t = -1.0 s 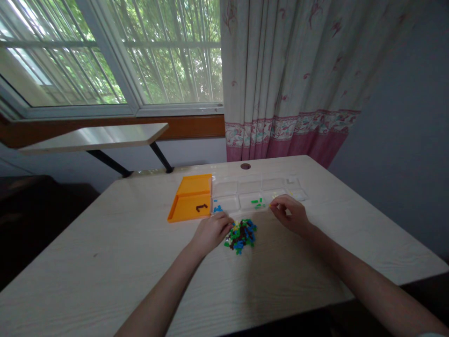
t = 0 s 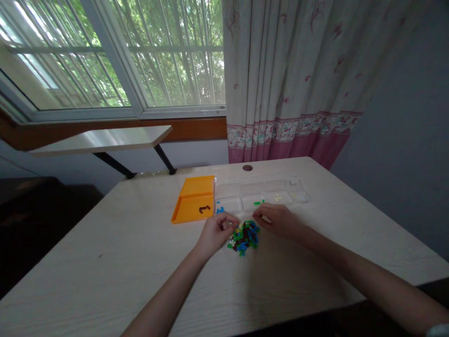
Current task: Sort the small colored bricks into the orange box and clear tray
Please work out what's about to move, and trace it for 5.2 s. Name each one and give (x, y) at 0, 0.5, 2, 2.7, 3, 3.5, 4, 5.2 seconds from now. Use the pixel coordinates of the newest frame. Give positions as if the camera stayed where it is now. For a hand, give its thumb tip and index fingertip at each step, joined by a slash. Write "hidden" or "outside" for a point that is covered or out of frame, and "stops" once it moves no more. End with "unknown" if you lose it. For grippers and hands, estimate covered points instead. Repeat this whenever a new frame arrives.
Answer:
small green brick: hidden (240, 224) (262, 203) (256, 205) (257, 206) (257, 206) hidden hidden
small cream brick: hidden hidden hidden hidden hidden (241, 221) (245, 220) (267, 198)
right hand: (257, 217)/(256, 219) (246, 227)/(241, 225) (264, 203)/(261, 204) (259, 206)/(255, 205) (245, 224)/(240, 223) (245, 224)/(241, 223) (249, 219)/(247, 220) (269, 201)/(267, 200)

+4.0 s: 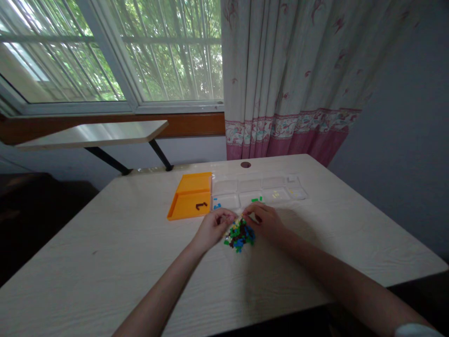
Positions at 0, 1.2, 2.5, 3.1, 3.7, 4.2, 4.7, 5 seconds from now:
small cream brick: (242, 216) (264, 195) hidden hidden hidden hidden hidden hidden
small blue brick: hidden hidden hidden (241, 222) (217, 206) stops
left hand: (234, 217)/(235, 219) (227, 223)/(229, 224) (236, 224)/(237, 226) (238, 223)/(239, 224) (216, 208)/(216, 207) (214, 207)/(215, 205) (213, 206)/(213, 204) (233, 220)/(237, 221)
right hand: (246, 216)/(244, 216) (267, 198)/(264, 197) (245, 226)/(242, 224) (245, 223)/(244, 223) (257, 218)/(250, 218) (257, 220)/(252, 221) (256, 220)/(252, 222) (252, 217)/(249, 218)

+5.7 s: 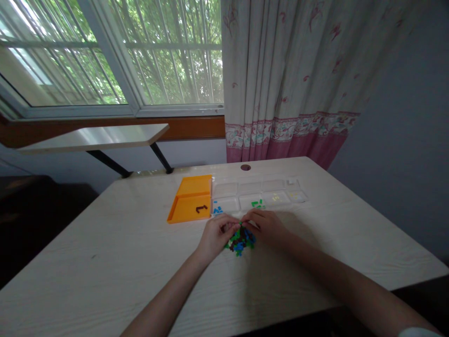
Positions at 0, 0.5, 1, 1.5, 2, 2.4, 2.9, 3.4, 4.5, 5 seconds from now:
small green brick: (241, 222) (251, 210) (261, 202) (261, 202) (263, 201) (261, 200) (259, 202) (259, 203) hidden hidden
left hand: (238, 226)/(241, 223) (230, 223)/(236, 221) (227, 227)/(236, 224) (230, 228)/(237, 225) (232, 230)/(241, 228) (233, 230)/(239, 230) (234, 231)/(239, 230) (235, 228)/(238, 229) (238, 221)/(240, 225) (240, 222)/(240, 226)
right hand: (245, 223)/(243, 223) (255, 211)/(254, 212) (264, 203)/(262, 204) (265, 204)/(262, 204) (266, 201)/(264, 202) (264, 199)/(262, 199) (262, 202)/(260, 203) (246, 225)/(244, 225) (243, 224)/(242, 222) (243, 224)/(242, 221)

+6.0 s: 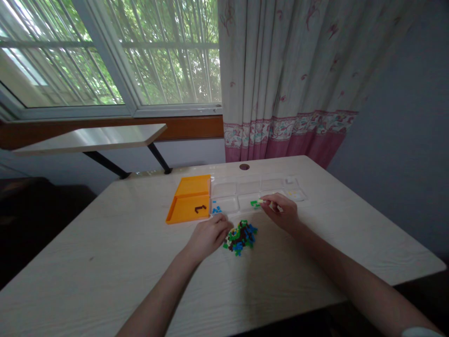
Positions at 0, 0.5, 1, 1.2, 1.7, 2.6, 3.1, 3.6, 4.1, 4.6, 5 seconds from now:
small cream brick: (260, 201) (262, 198) (271, 196) (272, 194) (276, 196) (270, 201) (269, 200) (269, 200) (269, 200) hidden hidden
left hand: (226, 229)/(233, 229) (228, 229)/(232, 230) (228, 230)/(230, 231) (229, 231)/(231, 231) (230, 230)/(231, 231) (229, 230)/(231, 231) (229, 229)/(232, 231) (230, 230)/(233, 231) (231, 230)/(233, 232) (237, 229)/(240, 226) (237, 227)/(239, 226)
right hand: (263, 204)/(260, 200) (265, 201)/(263, 199) (275, 196)/(274, 196) (276, 193)/(273, 194) (280, 193)/(278, 194) (274, 202)/(275, 201) (258, 225)/(256, 225) (256, 228)/(252, 229) (254, 230)/(250, 231) (247, 223)/(246, 225) (242, 223)/(241, 226)

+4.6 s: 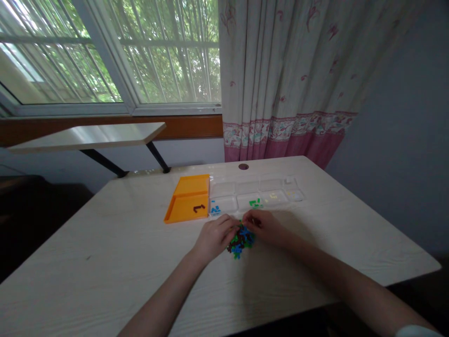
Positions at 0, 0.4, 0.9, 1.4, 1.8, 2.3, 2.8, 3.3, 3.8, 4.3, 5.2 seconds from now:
small yellow brick: (241, 222) (239, 222) (239, 222) (237, 223) (238, 223) (272, 195) (269, 196) (295, 193) (287, 191) hidden hidden
left hand: (235, 228)/(239, 226) (236, 226)/(238, 226) (237, 227)/(238, 227) (236, 227)/(237, 229) (237, 227)/(236, 231) (229, 225)/(230, 227) (228, 226)/(229, 229) (227, 226)/(229, 229) (227, 226)/(229, 230) (229, 228)/(230, 230) (239, 232)/(240, 229)
right hand: (246, 223)/(244, 225) (240, 223)/(240, 226) (240, 223)/(240, 226) (243, 226)/(240, 225) (242, 227)/(241, 226) (275, 195)/(271, 195) (271, 197)/(268, 197) (299, 191)/(298, 194) (290, 192)/(286, 193) (259, 236)/(255, 235) (243, 228)/(243, 230)

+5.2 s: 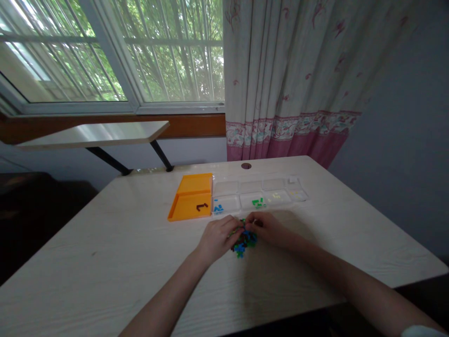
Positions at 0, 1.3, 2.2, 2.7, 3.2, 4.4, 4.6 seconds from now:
small blue brick: (244, 227) (223, 208) (217, 205) stops
left hand: (242, 231)/(243, 228) (222, 213)/(222, 210) (215, 207)/(216, 205) (232, 227)/(238, 225) (239, 229)/(243, 226) stops
right hand: (246, 227)/(246, 229) (256, 224)/(248, 221) (255, 226)/(250, 224) (256, 225)/(250, 223) (248, 228)/(244, 226) (245, 226)/(245, 223) (246, 225)/(245, 223)

